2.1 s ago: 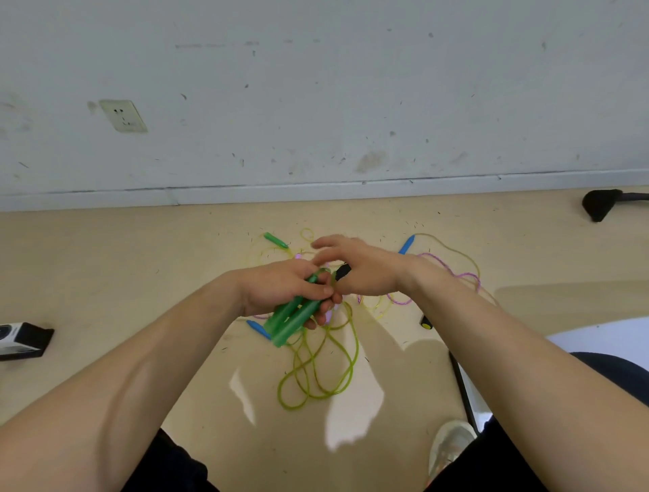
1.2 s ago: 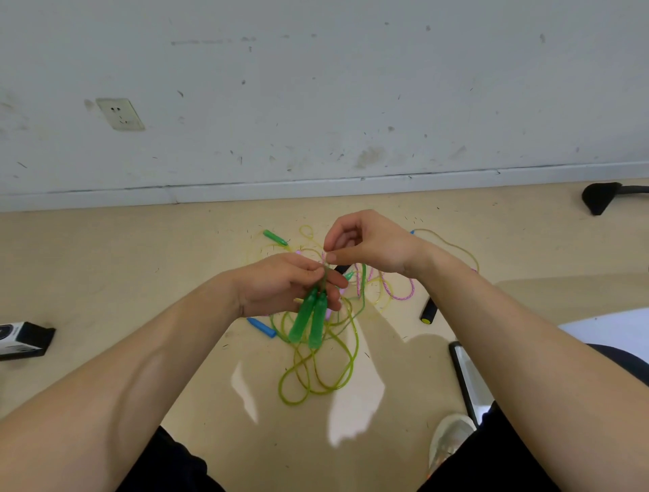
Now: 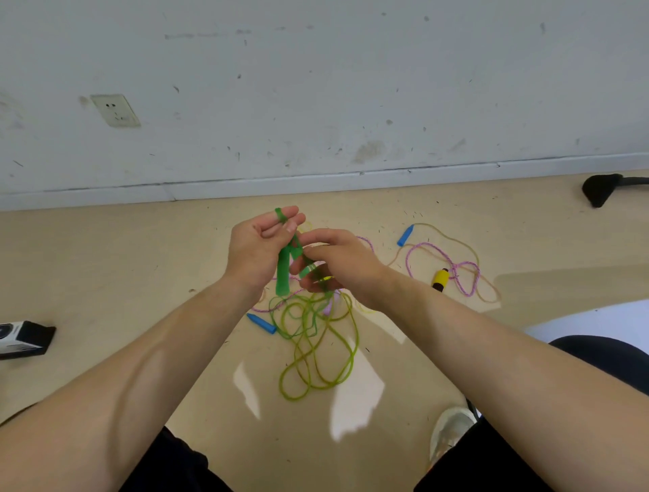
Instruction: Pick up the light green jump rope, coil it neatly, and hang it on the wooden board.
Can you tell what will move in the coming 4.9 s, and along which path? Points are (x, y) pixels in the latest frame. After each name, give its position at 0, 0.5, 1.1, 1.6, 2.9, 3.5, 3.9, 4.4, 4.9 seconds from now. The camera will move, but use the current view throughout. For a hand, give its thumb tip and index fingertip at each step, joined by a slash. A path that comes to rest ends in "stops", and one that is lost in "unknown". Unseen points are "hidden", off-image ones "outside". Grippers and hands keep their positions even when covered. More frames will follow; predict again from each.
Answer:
light green jump rope: (288, 262) (294, 249) (305, 244) (288, 238) (297, 243) (299, 232) (303, 245) (302, 264) (301, 243)
left hand: (293, 223)/(297, 210) (281, 230)/(287, 203) (291, 231)/(280, 214) (277, 214)/(289, 209) (284, 226)/(285, 210) (283, 216)/(278, 221) (295, 240)/(292, 228) (296, 252)/(301, 229) (297, 235)/(292, 223)
right hand: (306, 251)/(290, 246) (299, 249)/(279, 236) (280, 274)/(270, 259) (312, 258)/(307, 275) (329, 236)/(307, 236) (304, 267)/(294, 272) (316, 264)/(325, 280) (327, 246)/(317, 256) (316, 245)/(310, 246)

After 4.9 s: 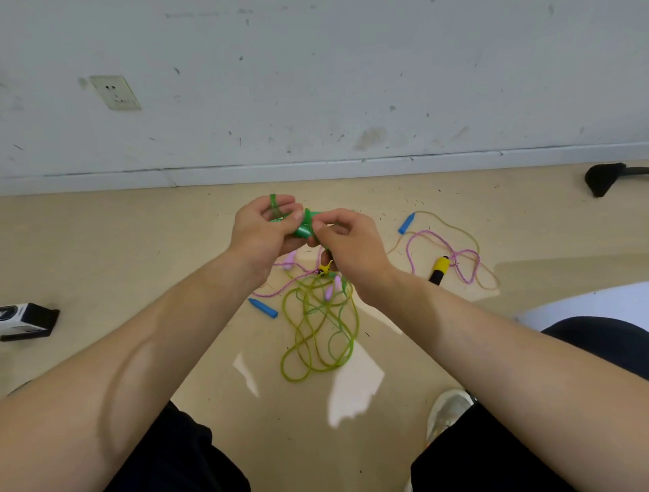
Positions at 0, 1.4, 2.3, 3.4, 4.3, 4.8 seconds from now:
light green jump rope: (304, 223) (319, 236) (308, 220) (307, 239) (304, 222) (316, 251)
left hand: (301, 216)/(295, 204) (305, 223)/(309, 205) (293, 207)/(278, 201) (309, 234)/(298, 202) (300, 212)/(280, 211) (315, 252)/(316, 218)
right hand: (319, 224)/(313, 226) (340, 249)/(357, 256) (311, 239)/(302, 254) (336, 221)/(341, 242) (306, 249)/(309, 264) (330, 248)/(333, 253)

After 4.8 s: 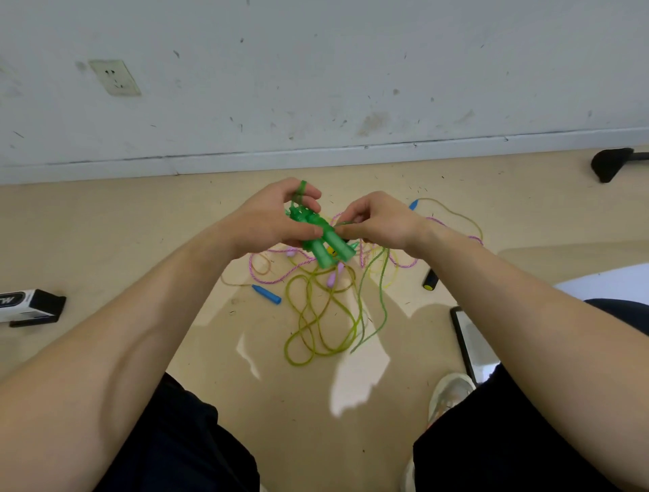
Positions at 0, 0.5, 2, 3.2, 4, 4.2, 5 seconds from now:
light green jump rope: (320, 232) (315, 228) (309, 199) (308, 210) (323, 229) (318, 227) (305, 198)
left hand: (320, 232)/(321, 199) (319, 230)/(319, 191) (304, 189)/(309, 188) (307, 194)/(280, 196) (322, 229)/(317, 198) (319, 228)/(311, 192) (295, 187)/(274, 175)
right hand: (334, 230)/(337, 235) (342, 219)/(335, 233) (318, 229)/(345, 256) (315, 228)/(300, 236) (341, 221)/(346, 231) (344, 215)/(337, 229) (331, 207)/(325, 231)

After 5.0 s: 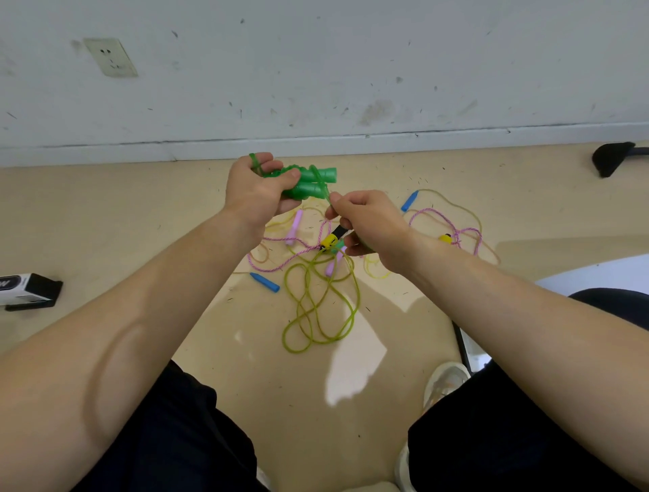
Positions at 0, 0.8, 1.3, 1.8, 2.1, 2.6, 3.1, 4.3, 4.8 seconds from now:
light green jump rope: (306, 183) (320, 201) (315, 196) (320, 206) (322, 226) (330, 227) (332, 226) (339, 241) (341, 242)
left hand: (297, 172)/(275, 159) (314, 195)/(322, 168) (334, 198)/(321, 163) (322, 209)/(328, 173) (321, 237)/(341, 198) (327, 246)/(348, 204) (330, 244)/(347, 201) (314, 210)/(339, 205) (323, 220)/(333, 213)
right hand: (333, 192)/(327, 217) (333, 215)/(331, 222) (335, 209)/(339, 218) (337, 216)/(336, 224) (341, 225)/(338, 221) (340, 206)/(339, 198) (340, 207)/(342, 197) (345, 207)/(355, 227) (337, 213)/(339, 232)

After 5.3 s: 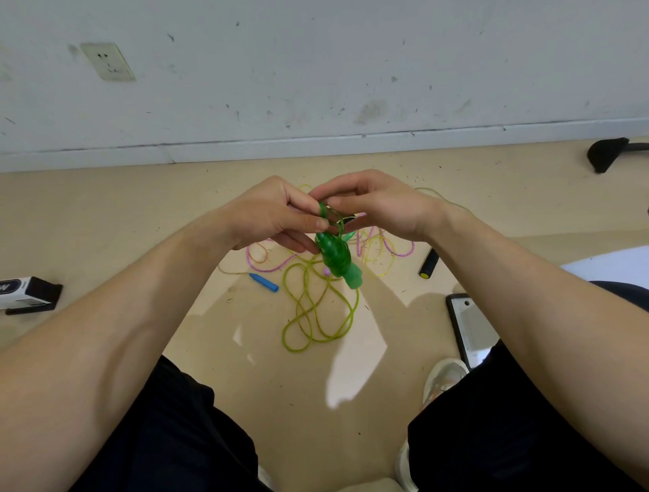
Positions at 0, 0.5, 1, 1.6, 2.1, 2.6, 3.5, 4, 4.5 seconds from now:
light green jump rope: (336, 255) (352, 248) (353, 232) (344, 226) (346, 219) (315, 218) (328, 227) (332, 234) (329, 234)
left hand: (325, 229)/(336, 225) (335, 220)/(350, 210) (335, 203)/(346, 198) (326, 190)/(337, 186) (327, 186)/(330, 185) (318, 175)/(321, 174) (311, 174)/(310, 183) (322, 178)/(318, 184) (303, 182)/(302, 187)
right hand: (332, 208)/(312, 204) (331, 199)/(329, 192) (332, 183)/(333, 177) (338, 182)/(330, 189) (337, 181)/(325, 191) (338, 175)/(325, 179) (319, 193)/(328, 193) (318, 208)/(320, 204) (321, 214)/(324, 213)

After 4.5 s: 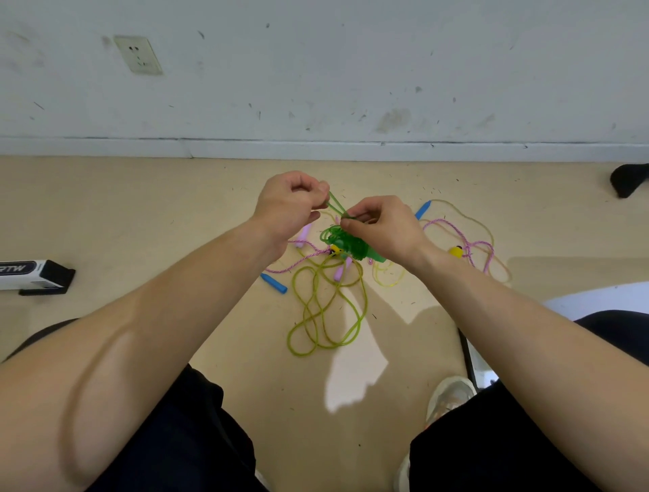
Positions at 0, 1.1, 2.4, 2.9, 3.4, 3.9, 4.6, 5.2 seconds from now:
light green jump rope: (348, 241) (305, 143) hidden hidden hidden hidden hidden hidden
left hand: (326, 188)/(325, 193) (297, 94)/(302, 94) unknown
right hand: (342, 220)/(344, 220) (301, 105)/(297, 108) unknown

